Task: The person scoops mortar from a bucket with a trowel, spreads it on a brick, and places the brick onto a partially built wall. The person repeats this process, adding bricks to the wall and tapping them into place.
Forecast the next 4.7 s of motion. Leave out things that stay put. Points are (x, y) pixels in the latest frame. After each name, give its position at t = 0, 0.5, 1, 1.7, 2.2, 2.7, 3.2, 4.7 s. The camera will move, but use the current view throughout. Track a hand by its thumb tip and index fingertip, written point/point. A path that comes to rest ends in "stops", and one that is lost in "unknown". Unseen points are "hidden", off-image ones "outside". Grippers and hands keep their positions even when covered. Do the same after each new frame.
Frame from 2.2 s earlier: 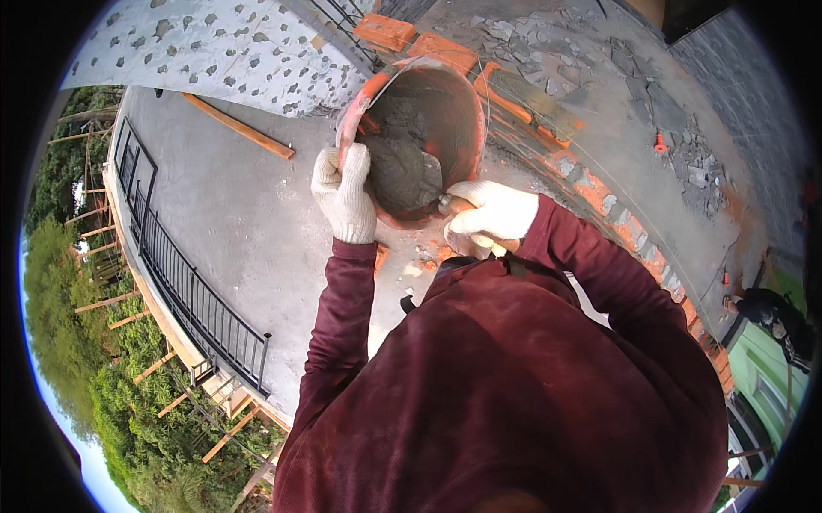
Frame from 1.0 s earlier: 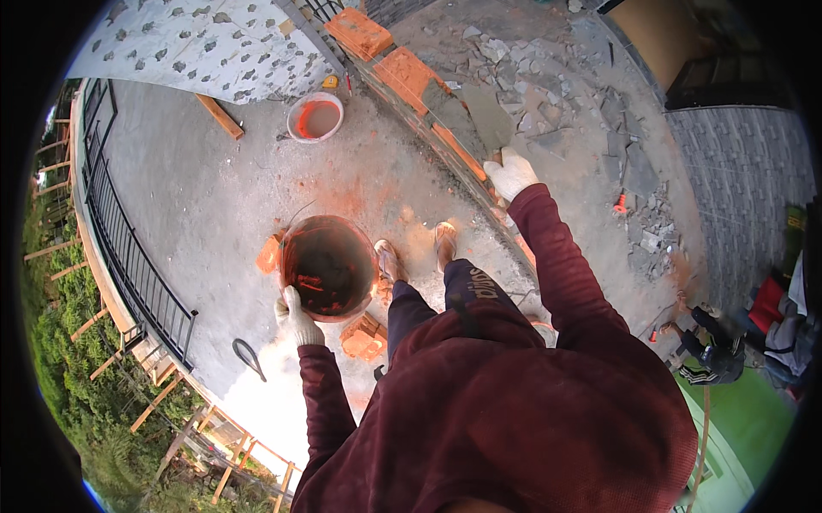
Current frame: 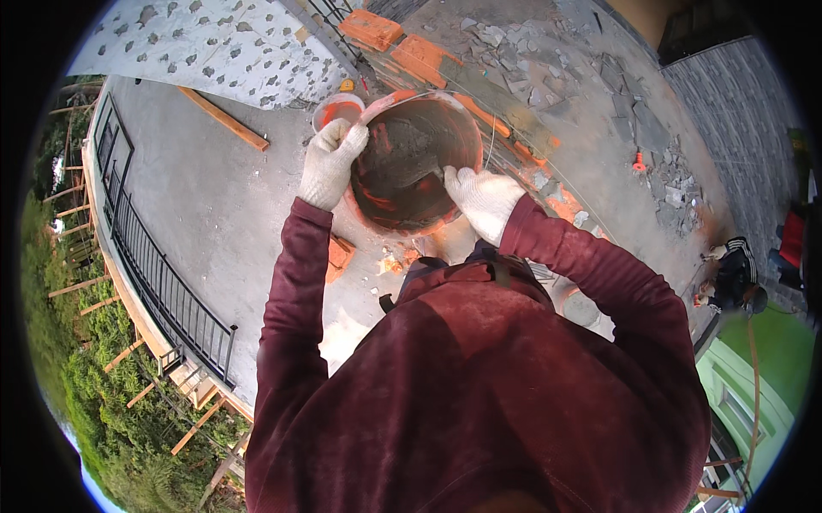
orange mortar bucket with wire handle: (414, 162) (376, 168) (397, 208) (477, 189) (425, 214) (410, 247) (434, 215) (371, 123)
steel trowel with wooden handle: (414, 169) (391, 177) (424, 176) (482, 224) (582, 169) (579, 162) (572, 168) (362, 102)
left hand: (360, 128)/(350, 149) (314, 137)/(314, 156) (373, 170)/(358, 182) (436, 174)/(428, 188) (381, 227)/(382, 234) (369, 264)/(372, 275) (389, 230)/(389, 240) (303, 90)/(305, 112)
right hand: (472, 199)/(456, 168) (449, 231)/(435, 183) (449, 221)/(451, 206) (523, 253)/(509, 254) (600, 208)/(585, 196) (584, 194)/(582, 192) (593, 189)/(583, 199) (436, 147)/(408, 110)

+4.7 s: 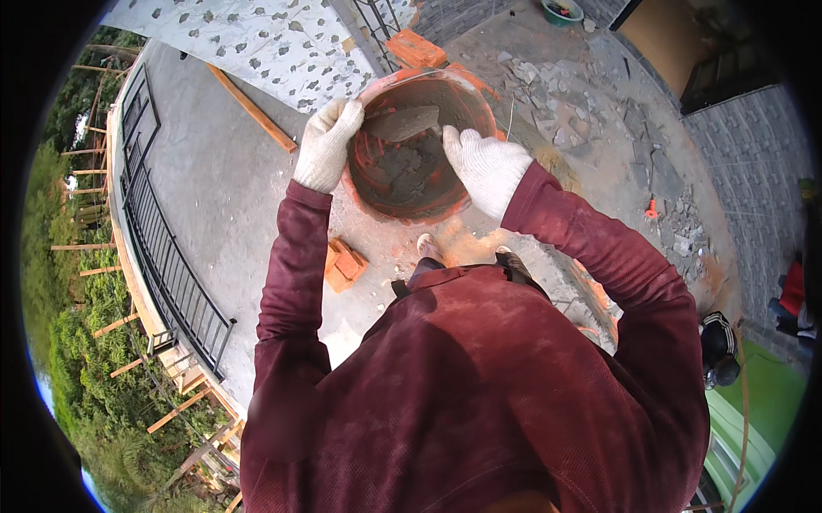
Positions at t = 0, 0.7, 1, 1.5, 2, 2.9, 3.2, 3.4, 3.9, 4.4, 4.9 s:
orange mortar bucket with wire handle: (416, 145) (366, 131) (364, 137) (361, 147) (347, 155) (379, 134) (404, 137) (416, 137) (376, 184) (382, 211) (398, 203)
steel trowel with wooden handle: (411, 124) (379, 127) (365, 109) (381, 170) (355, 151) (375, 170) (410, 174) (431, 161) (522, 122) (515, 121) (547, 161)
left hand: (357, 102)/(355, 124) (309, 97)/(308, 122) (314, 105)/(311, 129) (305, 111)/(300, 136) (300, 122)/(296, 145) (351, 106)/(341, 113) (378, 138)/(369, 155) (379, 141)/(375, 156) (339, 188)/(341, 205) (351, 217)/(350, 229) (371, 204)/(363, 212)
right hand: (473, 176)/(452, 139) (445, 173)/(423, 136) (423, 151)/(410, 119) (447, 197)/(425, 162) (425, 190)/(396, 156) (421, 195)/(412, 206) (450, 189)/(431, 204) (482, 176)/(468, 196) (540, 153)/(535, 150) (532, 143)/(529, 153) (558, 178)/(556, 190)

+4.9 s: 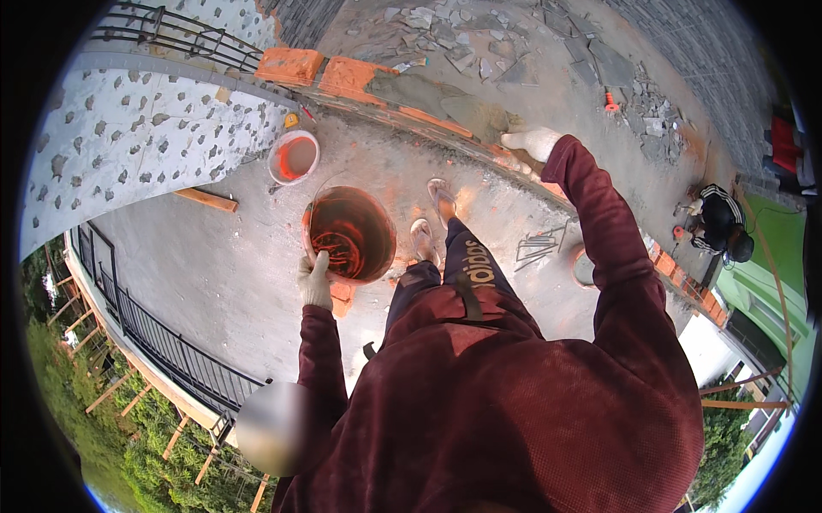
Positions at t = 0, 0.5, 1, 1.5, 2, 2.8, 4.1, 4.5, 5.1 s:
orange mortar bucket with wire handle: (349, 235) (408, 223) (546, 196) (563, 128) (563, 147) stops
steel trowel with wooden handle: (482, 122) (624, 304) (594, 348) (614, 262) (601, 256) (458, 207) (465, 209) (471, 212) (470, 218)
orange bucket full of mortar: (584, 267) (584, 267) (584, 267) (584, 267) (578, 263) (455, 213) (447, 209) stops
left hand: (323, 252)/(321, 263) (389, 234)/(381, 230) (516, 207)/(516, 205) (552, 147)/(552, 144) (493, 325)/(481, 315) (464, 319)/(457, 311) (456, 322)/(452, 316) stops
right hand: (501, 137)/(505, 149) (587, 339)/(593, 338) (573, 353)/(571, 355) (596, 279)/(596, 276) (586, 275)/(588, 276) (463, 235)/(467, 236) (486, 240)/(488, 232) (483, 231)/(488, 227) (486, 244)/(490, 238)

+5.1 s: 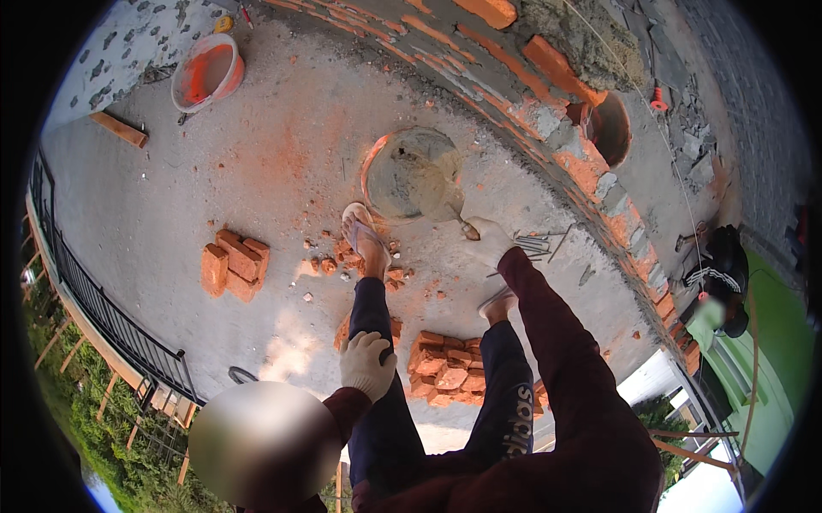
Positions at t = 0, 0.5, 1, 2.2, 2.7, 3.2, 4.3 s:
steel trowel with wooden handle: (443, 199) (645, 104) outside (518, 68) (570, 172) outside (510, 320)
red clay brick: (344, 336) (344, 336) (344, 336) (344, 336) (344, 336) (344, 336) (366, 338)
left hand: (393, 357)/(387, 346) (388, 346)/(377, 324) (413, 358)/(398, 340) (413, 356)/(402, 339) (413, 353)/(400, 339) (419, 367)/(414, 358) (347, 329)/(372, 353)
right hand: (461, 245)/(468, 237) (654, 273)/(658, 228) (678, 85)/(665, 79) (533, 160)/(546, 144) (599, 256)/(616, 229) (677, 39)/(665, 48) (543, 355)/(546, 351)

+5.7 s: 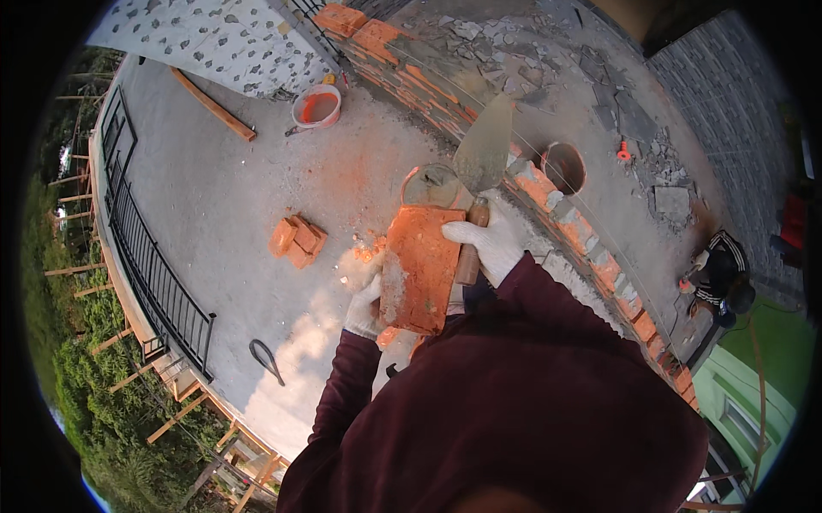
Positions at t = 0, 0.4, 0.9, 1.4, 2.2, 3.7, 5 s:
steel trowel with wooden handle: (484, 151) (565, 117) (583, 228) (456, 294) (489, 210) (495, 93) (490, 94)
red clay brick: (419, 268) (472, 147) (490, 76) (485, 95) (488, 102) (478, 97) (477, 104)
left hand: (376, 277)/(390, 253) (484, 193)/(442, 114) (446, 72)/(503, 57) (450, 95)/(503, 81) (452, 103)/(504, 90) (452, 84)/(486, 68) (457, 76)/(476, 69)
right hand: (447, 230)/(459, 203) (497, 139)/(513, 140) (530, 207)/(525, 219) (412, 267)/(411, 274) (408, 210)/(427, 224) (436, 111)/(456, 115) (434, 107)/(451, 115)

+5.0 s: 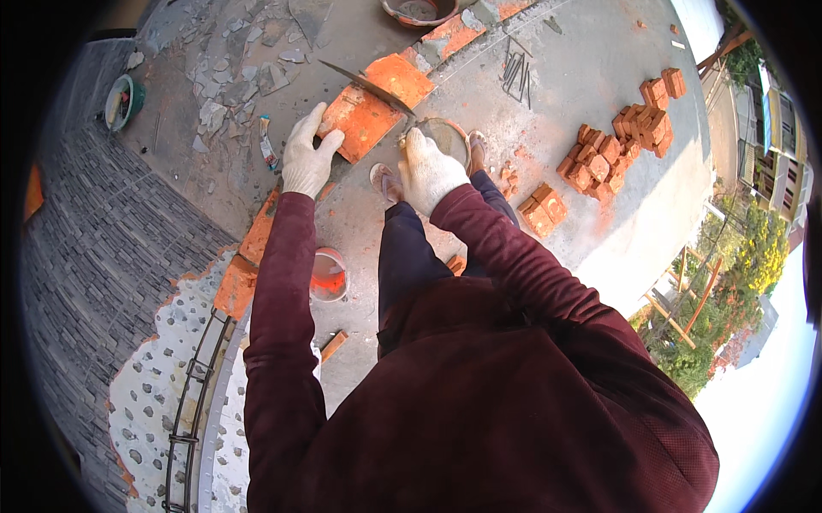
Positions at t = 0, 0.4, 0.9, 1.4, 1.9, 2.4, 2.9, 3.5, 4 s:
steel trowel with wooden handle: (374, 90) (373, 103) (415, 78) (431, 67) (396, 40) (297, 139) (386, 135) (490, 61) (377, 115)
red clay brick: (375, 105) (367, 110) (364, 114) (378, 103) (353, 112) (346, 131) (364, 115) stops
left hand: (336, 134)/(317, 107) (330, 141)/(314, 113) (328, 144)/(304, 116) (355, 142)/(325, 128) (430, 146)/(385, 111) (438, 121)/(400, 109) (504, 225)/(493, 225) (527, 229)/(506, 229) (525, 215)/(510, 218)
right hand: (400, 169)/(410, 146) (391, 171)/(401, 143) (421, 154)/(436, 124) (418, 114)/(406, 109) (465, 77)/(456, 52) (379, 113)/(358, 104) (446, 128)/(432, 111) (530, 78)/(516, 62) (452, 105)/(435, 92)

